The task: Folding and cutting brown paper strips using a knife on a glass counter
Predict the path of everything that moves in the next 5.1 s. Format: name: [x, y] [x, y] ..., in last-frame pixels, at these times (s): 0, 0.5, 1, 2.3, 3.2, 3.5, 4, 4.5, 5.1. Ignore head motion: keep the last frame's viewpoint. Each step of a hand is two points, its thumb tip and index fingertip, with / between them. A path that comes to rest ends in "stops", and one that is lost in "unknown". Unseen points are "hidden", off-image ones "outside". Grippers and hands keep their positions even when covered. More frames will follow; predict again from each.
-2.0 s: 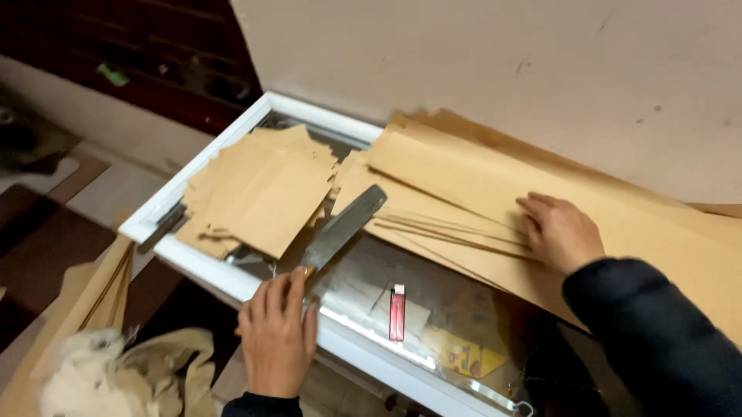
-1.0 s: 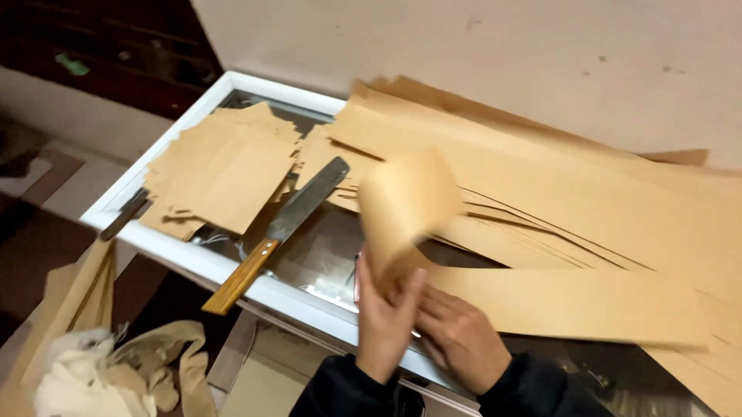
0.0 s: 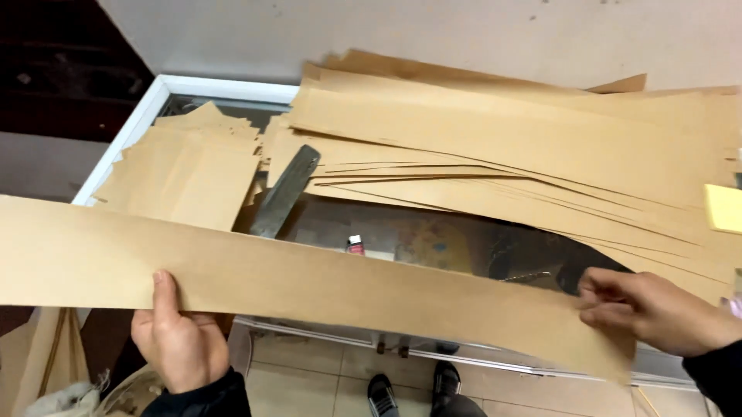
brown paper strip: [307, 284] [408, 239] [540, 270] [496, 268] [494, 267] [493, 268] [527, 278] stops
left hand: [161, 273]/[160, 255] [239, 215]/[226, 205] [481, 245]/[490, 191] [572, 304]/[565, 270] [573, 304]/[568, 270] [573, 305]/[568, 270] [442, 288]/[441, 245] [422, 293]/[431, 256] [423, 303]/[434, 260]
right hand: [578, 313]/[597, 312] [695, 286]/[697, 282] [634, 284]/[629, 294] [620, 293]/[605, 306] [607, 303]/[609, 311] [605, 304]/[608, 313] [629, 292]/[646, 300] [636, 285]/[665, 297] [634, 290]/[651, 302]

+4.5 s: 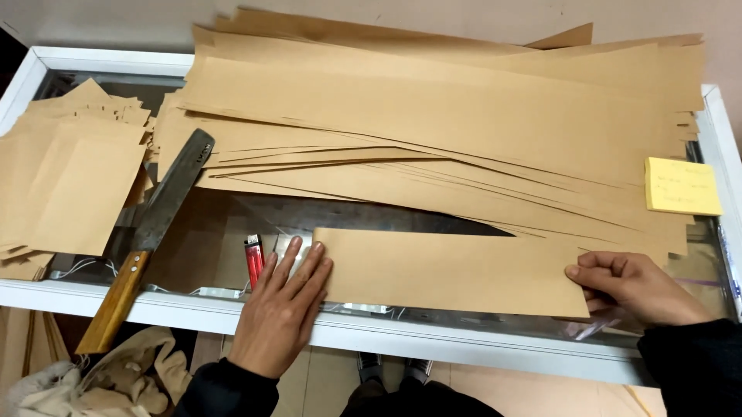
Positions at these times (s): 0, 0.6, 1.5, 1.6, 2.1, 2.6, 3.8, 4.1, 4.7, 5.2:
red lighter: [255, 262] [255, 262] [255, 262] [255, 262] [272, 248] [284, 258] [296, 281] [285, 290] [303, 208] [247, 250]
brown paper strip: [450, 272] [449, 274] [422, 270] [424, 269] [440, 274] [441, 272] [433, 272] [434, 274] [434, 273] [424, 269]
left hand: [325, 296]/[331, 256] [326, 307]/[336, 260] [315, 300]/[316, 246] [300, 295]/[292, 238] [275, 263]/[255, 227] [293, 267]/[296, 252] [298, 287]/[294, 282] [292, 302]/[288, 297] [298, 222]/[293, 218] [253, 263]/[249, 248]
right hand: [567, 271]/[594, 284] [567, 274]/[583, 287] [330, 275]/[335, 240] [326, 277]/[328, 243] [319, 303]/[327, 265] [322, 305]/[328, 272] [324, 303]/[329, 270] [326, 304]/[330, 270] [329, 304]/[330, 268] [393, 269]/[407, 210]

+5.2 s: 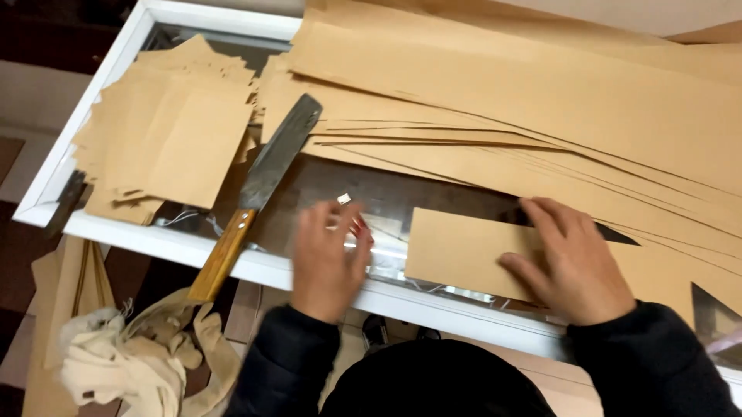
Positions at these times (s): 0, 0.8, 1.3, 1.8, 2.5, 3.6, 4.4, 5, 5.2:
brown paper strip: [539, 263] [547, 275] [556, 274] [550, 276] [536, 305] [460, 288] [321, 318] [335, 321] [399, 293]
left hand: [364, 234]/[362, 219] [427, 288]/[418, 278] [424, 296]/[422, 274] [429, 321]/[418, 288] [448, 259]/[412, 239] [408, 276]/[388, 224] [263, 288]/[269, 290] [251, 288]/[270, 288] [252, 242]/[233, 219]
right hand: [503, 259]/[525, 200] [498, 261]/[527, 215] [494, 255]/[514, 216] [511, 274]/[532, 223] [562, 351]/[574, 317] [502, 331]/[505, 322] [374, 359]/[377, 348] [367, 331]/[371, 333] [409, 311]/[409, 314]

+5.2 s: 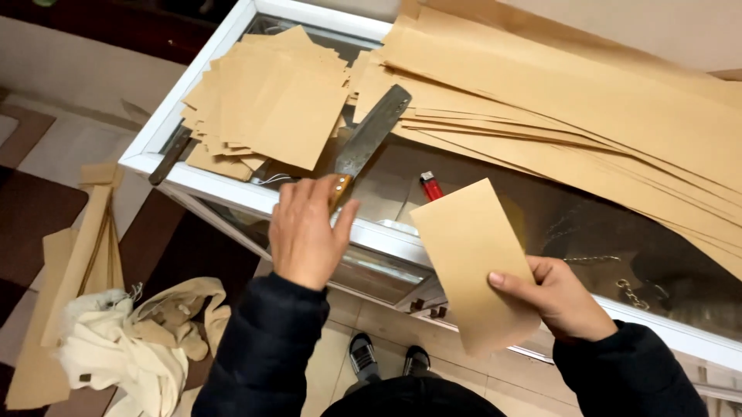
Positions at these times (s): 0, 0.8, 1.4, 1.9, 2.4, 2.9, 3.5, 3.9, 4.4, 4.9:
wooden-handled knife: [351, 162] [360, 226] [364, 231] [366, 231] [373, 236] [421, 241] [406, 249] [357, 256] [417, 246] [373, 249]
brown paper strip: [478, 264] [539, 252] [534, 254] [537, 252] [528, 252] [490, 259] [490, 270] [505, 263] [481, 268] [511, 264]
left hand: [355, 202]/[336, 181] [343, 261]/[326, 234] [348, 262]/[331, 235] [351, 264]/[334, 235] [361, 269]/[341, 239] [410, 267]/[394, 237] [394, 277]/[373, 244] [342, 288]/[324, 253] [407, 271]/[384, 239] [358, 281]/[341, 241]
right hand: [491, 278]/[484, 285] [559, 260]/[543, 268] [553, 255]/[536, 260] [555, 255]/[538, 258] [544, 257]/[531, 261] [498, 276]/[501, 284] [505, 281]/[499, 290] [518, 274]/[510, 281] [498, 279]/[497, 290] [530, 277]/[516, 282]

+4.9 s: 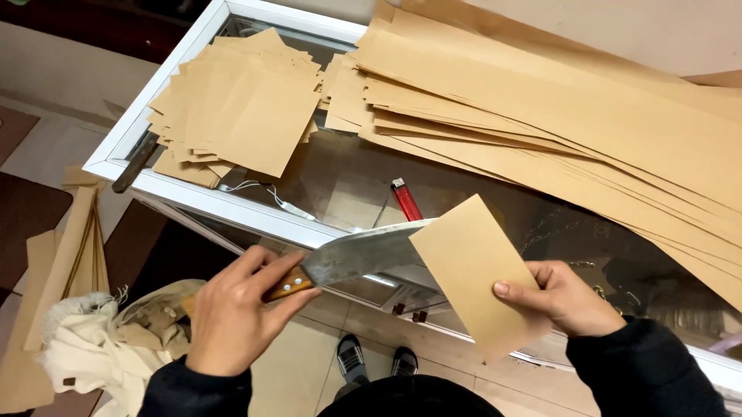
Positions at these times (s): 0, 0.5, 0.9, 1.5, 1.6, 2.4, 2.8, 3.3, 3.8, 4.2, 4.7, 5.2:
wooden-handled knife: [336, 261] [388, 260] [371, 254] [383, 255] [378, 253] [303, 183] [338, 161] [333, 166] stops
brown paper strip: [479, 275] [461, 275] [476, 283] [460, 288] [456, 287] [587, 229] [527, 226] [560, 208] [563, 216] [454, 189] [443, 179] [469, 216]
brown paper half-strip: hidden hidden hidden hidden hidden hidden [497, 245] [540, 235] [567, 225] stops
left hand: [318, 295]/[302, 254] [375, 285]/[354, 251] [351, 288]/[331, 244] [371, 284]/[352, 245] [370, 282]/[351, 243] [302, 216]/[269, 189] [330, 190]/[312, 169] [449, 206]/[436, 172] [510, 205]/[508, 215] [401, 170]/[396, 196] [404, 164]/[405, 171] [401, 190]/[402, 210]
right hand: [496, 289]/[485, 292] [478, 287]/[471, 298] [493, 292]/[486, 300] [476, 296]/[468, 302] [471, 297]/[465, 305] [587, 226]/[571, 207] [537, 219]/[516, 200] [582, 203]/[555, 171] [588, 217]/[564, 189] [596, 248]/[590, 257] [547, 240]/[542, 221] [574, 245]/[590, 266]

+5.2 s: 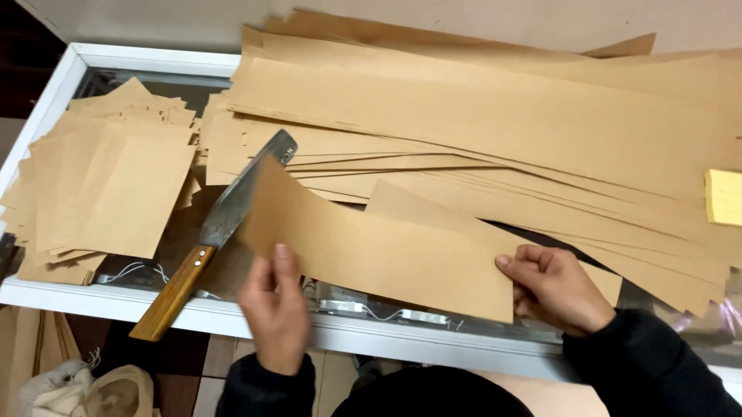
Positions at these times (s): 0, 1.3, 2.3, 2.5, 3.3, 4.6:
red lighter: [306, 255] [306, 255] [306, 255] [306, 255] [306, 255] [325, 247]
brown paper strip: [377, 255] [428, 273] [427, 274] [428, 274] [433, 276] [427, 274]
left hand: [285, 253]/[294, 271] [467, 319]/[451, 270] [382, 288]/[385, 251] [382, 289]/[385, 253] [402, 306]/[390, 254] [329, 257]/[327, 237]
right hand: [499, 257]/[517, 278] [478, 270]/[491, 281] [482, 272]/[495, 284] [482, 272]/[495, 284] [491, 269]/[503, 287] [364, 313]/[371, 264]

